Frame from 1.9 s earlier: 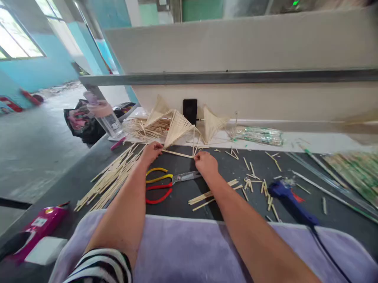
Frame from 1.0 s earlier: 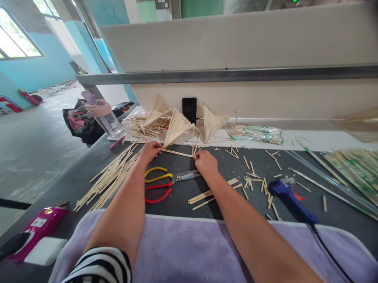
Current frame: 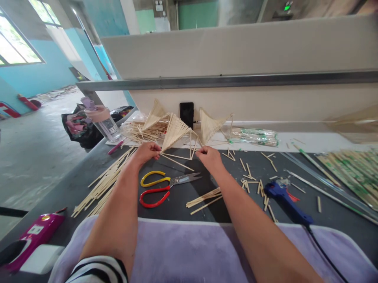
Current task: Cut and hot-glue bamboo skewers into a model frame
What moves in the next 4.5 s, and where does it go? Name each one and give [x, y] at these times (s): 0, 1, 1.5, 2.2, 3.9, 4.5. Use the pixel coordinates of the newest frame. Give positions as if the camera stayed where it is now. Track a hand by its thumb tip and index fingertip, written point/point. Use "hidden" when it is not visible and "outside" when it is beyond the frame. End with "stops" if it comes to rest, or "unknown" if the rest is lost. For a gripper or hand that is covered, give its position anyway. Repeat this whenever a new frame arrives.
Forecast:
scissors with red and yellow handles: [169, 183] [169, 183] [169, 183] [169, 183] [195, 135] [199, 146]
single bamboo skewer: [177, 162] [185, 149] [187, 143] [197, 137] [287, 98] [251, 114]
left hand: [163, 154]/[161, 151] [183, 149]/[186, 145] [189, 145]/[185, 144] [186, 159]/[185, 160] [198, 149]/[199, 118] [200, 156]/[208, 136]
right hand: [197, 153]/[197, 155] [183, 152]/[185, 155] [190, 146]/[192, 148] [200, 141]/[202, 143] [292, 107]/[287, 114] [256, 119]/[256, 120]

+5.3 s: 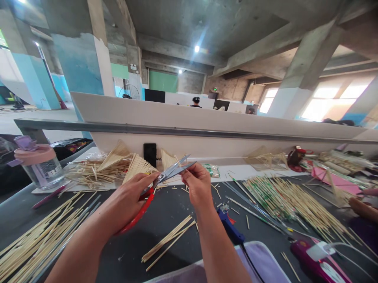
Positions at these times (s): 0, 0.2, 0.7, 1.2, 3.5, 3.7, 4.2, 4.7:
scissors with red and yellow handles: [156, 183] [157, 184] [158, 184] [160, 186] [186, 185] [176, 187] [157, 200] [140, 192]
single bamboo skewer: [179, 164] [179, 165] hidden hidden [192, 152] [142, 173] [119, 199] [102, 180]
left hand: [150, 196]/[160, 175] [151, 195]/[161, 176] [155, 192]/[163, 179] [152, 197]/[166, 184] [166, 210]/[175, 209] [154, 182]/[162, 175] [155, 187]/[160, 187] [137, 171]/[143, 173]
right hand: [182, 169]/[182, 171] [181, 170]/[182, 171] [180, 170]/[181, 171] [180, 169]/[181, 172] [185, 166]/[182, 177] [169, 177]/[167, 190] [151, 197]/[147, 213] [148, 182]/[135, 190]

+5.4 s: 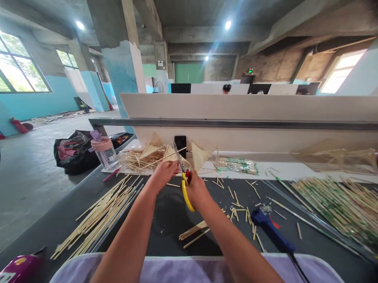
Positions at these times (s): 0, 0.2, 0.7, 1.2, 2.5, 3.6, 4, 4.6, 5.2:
single bamboo skewer: [175, 153] [175, 153] [175, 158] hidden hidden [176, 161] stops
left hand: [181, 162]/[182, 169] [172, 160]/[173, 161] [172, 160]/[174, 165] [175, 165]/[175, 169] [174, 165]/[174, 172] [177, 165]/[177, 165] stops
right hand: [183, 183]/[185, 177] [187, 180]/[192, 165] [187, 187]/[181, 170] [186, 189]/[181, 185] [186, 189]/[181, 184] [189, 186]/[184, 176] stops

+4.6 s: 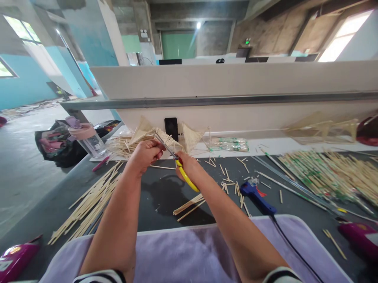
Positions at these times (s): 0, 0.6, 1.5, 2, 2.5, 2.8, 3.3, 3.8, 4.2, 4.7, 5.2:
scissors with red and yellow handles: [177, 160] [178, 159] [177, 160] [178, 159] [180, 159] [180, 159] [206, 151] [216, 149] stops
left hand: [163, 150]/[164, 151] [164, 149]/[167, 150] [168, 149]/[165, 151] [159, 144]/[159, 147] [163, 145]/[162, 151] [164, 144]/[163, 148] [180, 157]/[176, 160] [205, 185]/[203, 187] [199, 196]/[200, 195] [196, 188]/[197, 190] [198, 185]/[199, 187]

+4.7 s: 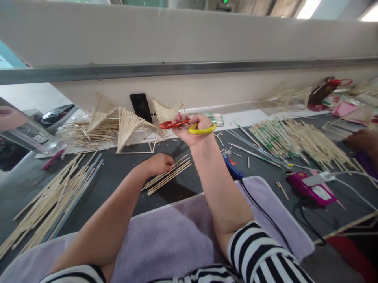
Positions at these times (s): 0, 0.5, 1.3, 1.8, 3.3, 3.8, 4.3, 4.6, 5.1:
scissors with red and yellow handles: [186, 125] [186, 125] [185, 126] [185, 126] [139, 174] [109, 191] stops
small bunch of cut bamboo skewers: [169, 175] [169, 175] [169, 175] [169, 175] [169, 175] [180, 167] [190, 159] [186, 154] [170, 156]
right hand: [190, 122]/[190, 116] [189, 122]/[189, 116] [189, 122]/[190, 116] [188, 123]/[189, 117] [150, 179]/[137, 171] [124, 180]/[111, 170] [190, 164]/[185, 155] [191, 160]/[195, 147] [183, 156]/[187, 145]

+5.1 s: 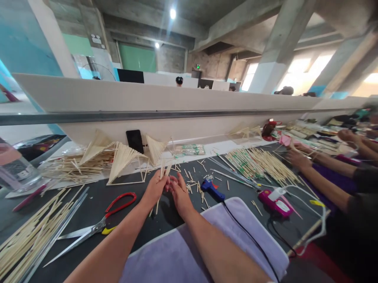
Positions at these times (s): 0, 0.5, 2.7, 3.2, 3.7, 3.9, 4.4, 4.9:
scissors with red and yellow handles: [99, 227] [99, 227] [102, 225] [116, 218] stops
small bunch of cut bamboo skewers: [161, 186] [162, 183] [159, 185] [162, 182] [158, 178] [157, 179] [165, 190] [177, 189]
left hand: [168, 175]/[169, 176] [172, 178]/[171, 177] [104, 227]/[117, 204] [155, 173]/[154, 176] [171, 165]/[171, 170] [179, 179]/[179, 184] [171, 192]/[171, 193] [180, 188]/[181, 190]
right hand: [175, 183]/[177, 173] [162, 197]/[161, 181] [166, 189]/[165, 189] [170, 185]/[169, 186] [171, 181]/[169, 184] [165, 186]/[163, 191] [153, 224]/[148, 224] [153, 221]/[148, 223]

